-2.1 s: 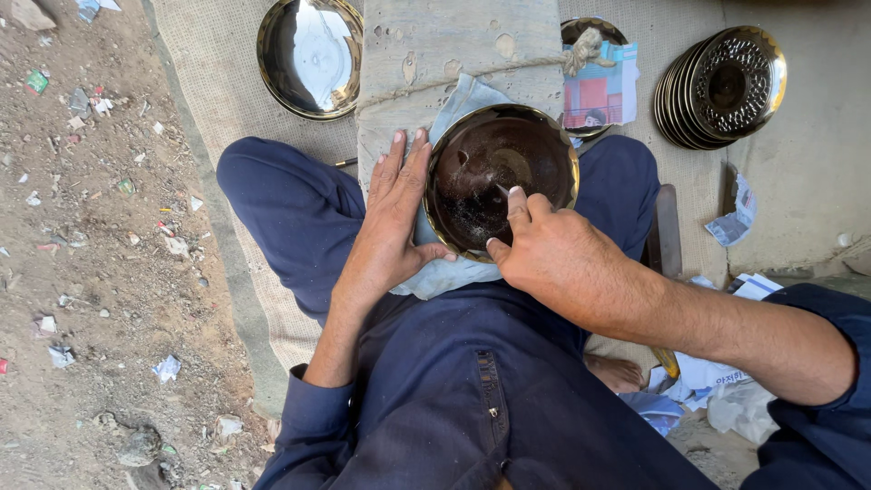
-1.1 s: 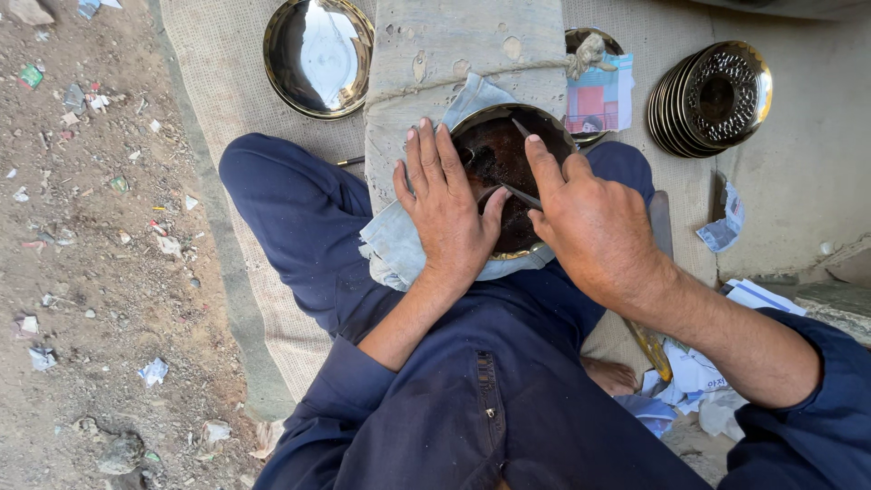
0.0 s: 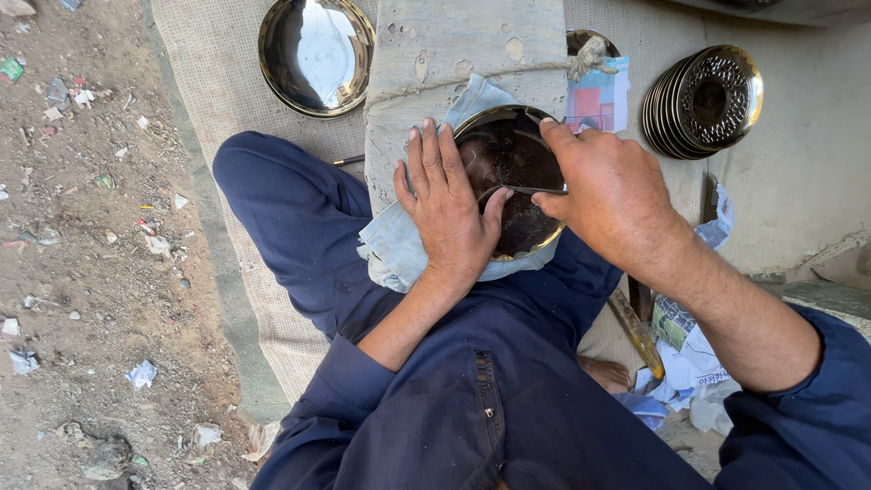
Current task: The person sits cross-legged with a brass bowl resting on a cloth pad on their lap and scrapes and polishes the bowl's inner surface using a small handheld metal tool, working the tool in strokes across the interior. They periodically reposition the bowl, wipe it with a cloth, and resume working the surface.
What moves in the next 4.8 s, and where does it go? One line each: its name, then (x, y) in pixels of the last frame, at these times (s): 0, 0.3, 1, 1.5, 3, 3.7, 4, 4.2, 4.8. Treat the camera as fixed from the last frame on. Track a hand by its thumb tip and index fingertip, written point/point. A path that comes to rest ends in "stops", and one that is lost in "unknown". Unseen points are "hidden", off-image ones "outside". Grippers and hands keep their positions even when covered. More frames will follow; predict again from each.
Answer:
metal divider scribing tool: (547, 184) (548, 184) (535, 188) (517, 197) (460, 167) (515, 155) (482, 191) (493, 187) (527, 175)
left hand: (506, 193)/(442, 129) (507, 193)/(443, 128) (513, 215)/(444, 123) (460, 260)/(437, 140) (467, 265)/(436, 144) stops
right hand: (538, 203)/(549, 124) (539, 203)/(555, 127) (534, 209)/(545, 127) (534, 253)/(500, 230) (502, 198)/(500, 181) (566, 203)/(532, 141) (544, 201)/(544, 175) (536, 204)/(535, 187) (530, 193)/(569, 173)

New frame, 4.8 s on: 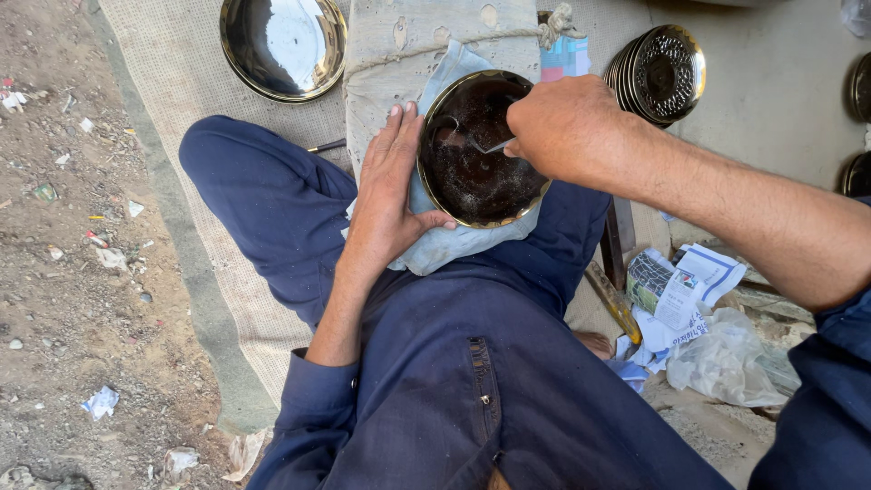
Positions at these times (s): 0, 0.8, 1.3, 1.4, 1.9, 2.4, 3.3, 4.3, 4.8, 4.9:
metal divider scribing tool: (506, 143) (502, 153) (511, 156) (512, 155) (512, 158) (471, 116) hidden (470, 140) (494, 148) (471, 146)
left hand: (455, 236)/(419, 112) (494, 179)/(422, 109) (490, 165)/(423, 101) (490, 164)/(423, 101) (491, 164)/(426, 103) (489, 169)/(451, 115) (446, 165)/(414, 141) (498, 175)/(501, 149) stops
right hand: (510, 160)/(546, 138) (530, 154)/(504, 83) (524, 181)/(499, 101) (521, 181)/(499, 102) (520, 183)/(501, 106) (525, 165)/(482, 91) (491, 142)/(460, 121) (498, 201)/(447, 62) (546, 86)/outside (500, 79)/(494, 2)

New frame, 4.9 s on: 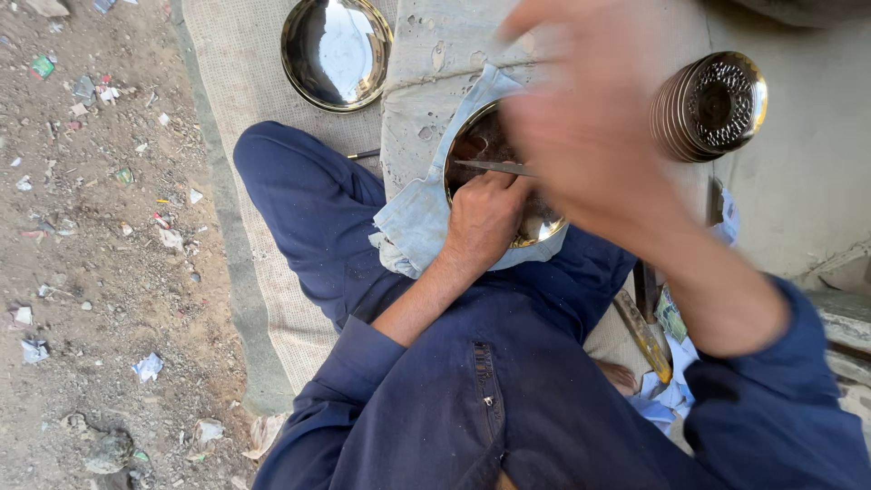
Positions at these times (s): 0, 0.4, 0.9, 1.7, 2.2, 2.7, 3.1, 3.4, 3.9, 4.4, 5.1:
shiny brass bowl: (514, 170) (513, 170) (513, 171) (510, 170) (518, 174) (519, 180) (519, 183) (509, 185) (511, 189) (504, 190) (501, 191)
metal divider scribing tool: (501, 167) (485, 161) (470, 151) (528, 172) (529, 176) (531, 180) (532, 186) (521, 188) (523, 191) (519, 192) (514, 192)
left hand: (521, 195)/(528, 178) (515, 200)/(517, 193) (457, 175)/(445, 161) (451, 167)/(438, 179) (457, 144)/(439, 156) (461, 155)/(435, 154) (457, 152)/(436, 169) (448, 152)/(427, 161) (444, 181)/(427, 203) (477, 120)/(455, 124) (481, 124)/(459, 124)
right hand: (521, 113)/(517, 44) (521, 176)/(505, 147) (541, 163)/(488, 139) (541, 183)/(516, 115) (532, 161)/(499, 115) (540, 189)/(524, 110) (535, 195)/(534, 116) (527, 196)/(527, 117) (527, 200)/(534, 128) (524, 201)/(538, 142) (521, 201)/(532, 135)

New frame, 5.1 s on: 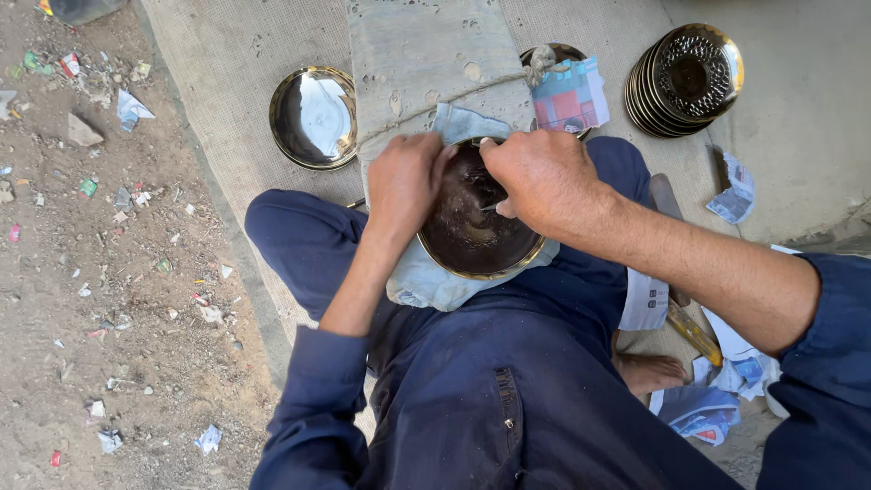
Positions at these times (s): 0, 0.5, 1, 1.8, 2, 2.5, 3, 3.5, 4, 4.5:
shiny brass bowl: (482, 208) (479, 209) (481, 209) (492, 213) (489, 213) (287, 138) (317, 112) stops
metal divider scribing tool: (493, 207) (487, 209) (492, 207) (508, 214) (511, 225) (645, 221) (661, 228) (667, 238) stops
pink and teal printed paper scrap: (569, 97) (569, 97) (569, 97) (569, 97) (569, 97) (569, 97) (569, 97) (574, 96) (748, 243) (750, 277)
left hand: (453, 151)/(433, 156) (441, 161)/(422, 158) (424, 218)/(411, 238) (435, 225)/(428, 251) (434, 218)/(423, 244) (269, 195)/(293, 202) (324, 142)/(333, 168) (349, 182)/(345, 178) (350, 188)/(346, 178) (311, 203)/(310, 204)
right hand: (505, 213)/(500, 150) (501, 217)/(491, 145) (507, 217)/(501, 153) (514, 219)/(536, 168) (516, 229)/(543, 167) (619, 222)/(646, 210) (646, 227)/(669, 230) (596, 95)/(621, 100) (747, 276)/(750, 296) (630, 95)/(649, 98)

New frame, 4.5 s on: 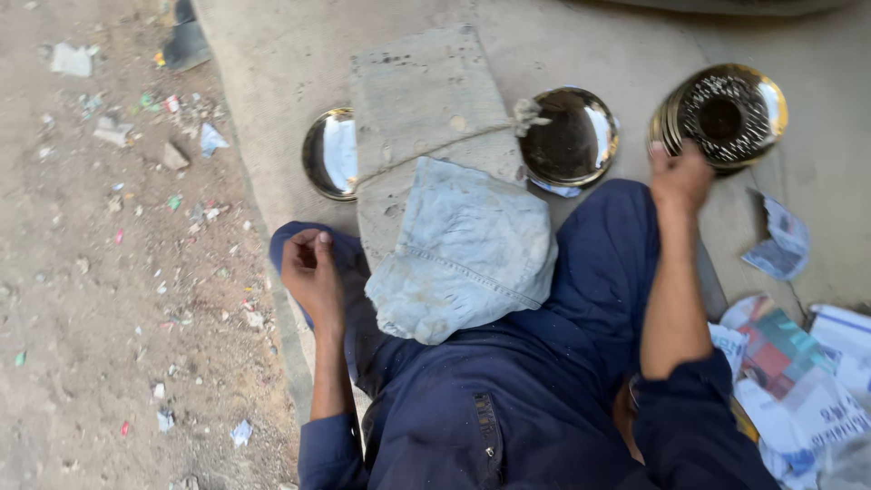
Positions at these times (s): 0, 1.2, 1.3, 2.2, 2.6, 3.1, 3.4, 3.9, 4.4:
metal divider scribing tool: (684, 291) (684, 291) (684, 291) (697, 295) (709, 279) (531, 272) (520, 263) (498, 253) (500, 255)
shiny brass bowl: (568, 136) (455, 244) (456, 233) (464, 232) (463, 231) (463, 231) (470, 231) stops
left hand: (320, 234)/(320, 235) (396, 231)/(396, 218) (391, 219)/(393, 210) (429, 227)/(388, 193) (469, 244)/(455, 209) (472, 251)/(484, 239) (453, 240)/(398, 185) (472, 243)/(403, 185) (473, 246)/(404, 186)
right hand: (651, 139)/(675, 141) (505, 254)/(511, 233) (553, 237)/(552, 210) (697, 310)/(706, 319) (723, 272)/(728, 265) (497, 289)/(538, 233) (514, 276)/(541, 217) (487, 262)/(496, 201) (490, 266)/(500, 204)

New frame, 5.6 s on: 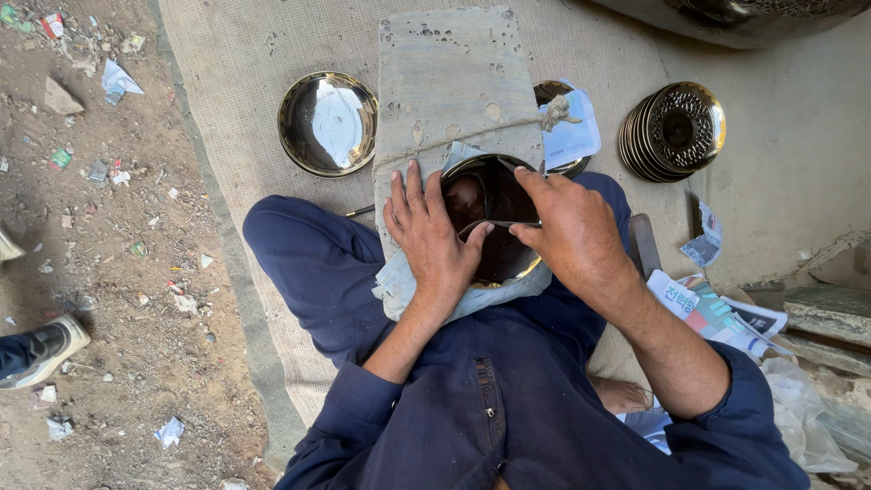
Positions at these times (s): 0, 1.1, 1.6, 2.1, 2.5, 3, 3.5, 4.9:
metal divider scribing tool: (521, 222) (517, 233) (518, 225) (515, 224) (459, 220) (448, 219) (459, 207) (463, 218)
left hand: (486, 228)/(436, 173) (488, 232)/(435, 171) (488, 231)/(437, 174) (487, 230)/(435, 173) (471, 254)/(412, 192) (471, 262)/(425, 215) (471, 257)/(421, 206) (469, 249)/(419, 200)
right hand: (513, 233)/(525, 168) (509, 248)/(528, 184) (513, 236)/(526, 170) (511, 235)/(528, 169) (493, 250)/(486, 224) (476, 249)/(480, 237) (479, 228)/(479, 212) (501, 238)/(501, 233)

